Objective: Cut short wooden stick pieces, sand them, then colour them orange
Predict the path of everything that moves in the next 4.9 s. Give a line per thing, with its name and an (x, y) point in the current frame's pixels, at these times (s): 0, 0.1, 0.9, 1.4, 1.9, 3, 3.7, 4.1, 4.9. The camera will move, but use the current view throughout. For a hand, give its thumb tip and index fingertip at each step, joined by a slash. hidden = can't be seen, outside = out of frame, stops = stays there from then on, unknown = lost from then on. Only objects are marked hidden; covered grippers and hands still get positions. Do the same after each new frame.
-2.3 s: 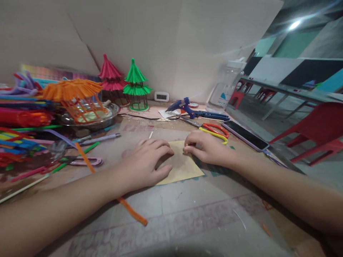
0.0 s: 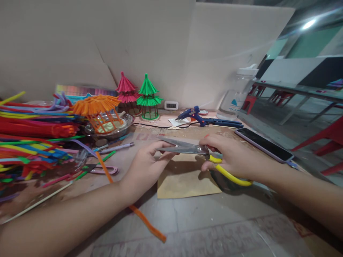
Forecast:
scissors with yellow and red handles: (209, 153) (209, 153) (209, 154) (209, 153) (209, 154) (215, 136) stops
tan sandpaper sheet: (188, 176) (188, 176) (188, 176) (188, 176) (188, 176) (188, 176) (188, 176) (192, 175) (187, 167)
short wooden stick piece: hidden hidden hidden hidden (178, 154) (183, 152) (191, 163) (202, 156) (195, 175)
left hand: (175, 152)/(178, 152) (175, 152)/(178, 153) (174, 153)/(176, 156) (176, 152)/(177, 155) (173, 152)/(178, 154) (179, 151)/(181, 153) (186, 160)/(184, 167) (183, 172)/(186, 164) (184, 176)/(185, 162)
right hand: (198, 167)/(200, 152) (198, 167)/(201, 152) (198, 168)/(200, 154) (199, 172)/(200, 155) (199, 169)/(201, 153) (199, 157)/(191, 146) (193, 166)/(191, 168) (202, 155)/(203, 158) (197, 172)/(197, 180)

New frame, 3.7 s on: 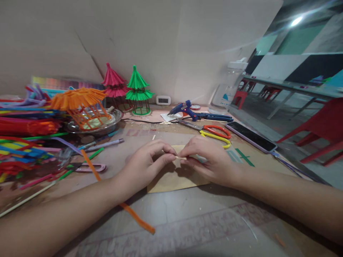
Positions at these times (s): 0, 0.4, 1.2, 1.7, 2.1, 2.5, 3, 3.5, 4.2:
tan sandpaper sheet: (177, 173) (181, 169) (177, 162) (179, 163) (174, 161) (178, 163) stops
short wooden stick piece: (180, 158) (191, 150) (184, 169) (187, 173) (180, 167) (186, 161) (185, 167) (180, 164) (183, 171)
left hand: (175, 155)/(174, 162) (173, 167)/(176, 158) (174, 171)/(176, 157) stops
right hand: (182, 160)/(180, 162) (191, 149)/(192, 153) (187, 166)/(187, 174) (185, 166)/(185, 174) (183, 166)/(184, 173) (186, 161)/(185, 164) (187, 165)/(187, 173) (182, 164)/(183, 172) (182, 165)/(182, 171)

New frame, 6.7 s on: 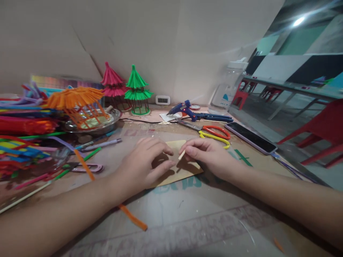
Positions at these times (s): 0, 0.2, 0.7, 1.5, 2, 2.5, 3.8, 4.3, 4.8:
short wooden stick piece: (182, 155) (177, 159) (175, 161) (177, 158) (184, 156) (183, 157) (173, 163) (173, 170) (178, 163)
left hand: (174, 161)/(170, 159) (177, 164)/(171, 164) (175, 160)/(171, 156) (174, 163)/(171, 164) (164, 164)/(170, 160) (164, 168)/(170, 161) stops
right hand: (181, 150)/(181, 156) (177, 157)/(180, 162) (175, 164)/(176, 173) (177, 159)/(173, 160) (181, 154)/(183, 159) (178, 158)/(180, 166) (174, 161)/(176, 168) (172, 165)/(174, 172) (173, 162)/(175, 170)

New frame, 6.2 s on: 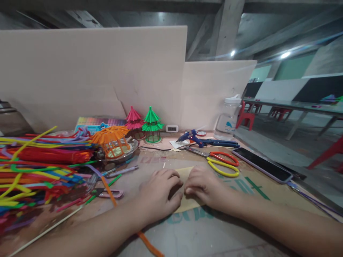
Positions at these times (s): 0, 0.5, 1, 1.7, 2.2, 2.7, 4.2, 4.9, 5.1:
short wooden stick piece: (186, 191) (187, 199) (187, 188) (186, 188) (185, 186) (187, 188) hidden hidden hidden
short wooden stick piece: hidden hidden hidden hidden hidden hidden (184, 164) (186, 184) (183, 180)
left hand: (180, 194)/(182, 190) (182, 195)/(183, 190) (187, 191)/(183, 186) (185, 191)/(182, 194) (185, 188)/(180, 193) (186, 187)/(184, 188) (183, 185)/(184, 190) (185, 185)/(187, 187) (183, 181)/(185, 187)
right hand: (186, 192)/(187, 199) (185, 194)/(186, 202) (192, 185)/(190, 190) (190, 186)/(188, 190) (188, 187)/(186, 192) (190, 187)/(188, 194) (181, 164)/(176, 160) (182, 190)/(186, 194) (185, 184)/(184, 192)

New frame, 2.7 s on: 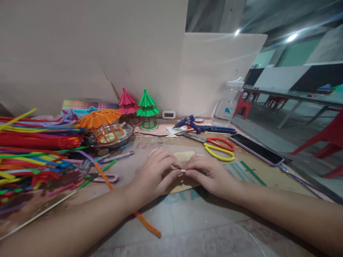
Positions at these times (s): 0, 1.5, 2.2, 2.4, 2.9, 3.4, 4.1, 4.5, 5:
scissors with yellow and red handles: (207, 143) (207, 143) (207, 143) (207, 143) (208, 143) (212, 142) (204, 161) (203, 162) (204, 163)
short wooden stick piece: hidden (179, 148) (181, 168) (179, 164) (173, 155) (171, 154) (171, 157) (173, 157) hidden
left hand: (181, 170)/(180, 172) (178, 169)/(179, 174) (180, 169)/(183, 171) (178, 165)/(181, 170) (174, 159)/(176, 164) (172, 158)/(176, 162) (170, 161)/(174, 168) (167, 163)/(173, 168) (168, 163)/(172, 173)
right hand: (185, 171)/(183, 177) (177, 149)/(171, 145) (177, 173)/(182, 177) (180, 168)/(179, 175) (212, 147)/(208, 143) (211, 146)/(211, 138) (195, 176)/(195, 159) (194, 179)/(195, 162) (195, 180)/(200, 167)

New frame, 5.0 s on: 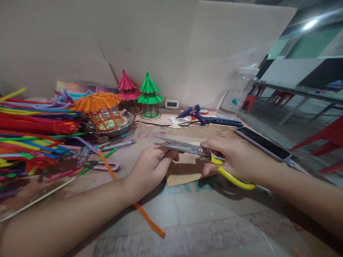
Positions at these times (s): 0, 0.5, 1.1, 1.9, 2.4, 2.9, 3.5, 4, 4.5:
left hand: (172, 153)/(176, 163) (173, 147)/(175, 160) (171, 152)/(176, 162) (172, 147)/(174, 161) (170, 153)/(173, 162) (174, 149)/(175, 161) (175, 148)/(177, 160) (173, 146)/(177, 157) (170, 150)/(173, 162)
right hand: (199, 171)/(205, 158) (200, 169)/(198, 149) (199, 174)/(203, 157) (202, 171)/(198, 149) (201, 173)/(204, 157) (200, 167)/(206, 157) (200, 165)/(202, 154) (202, 169)/(200, 148) (200, 170)/(203, 155)

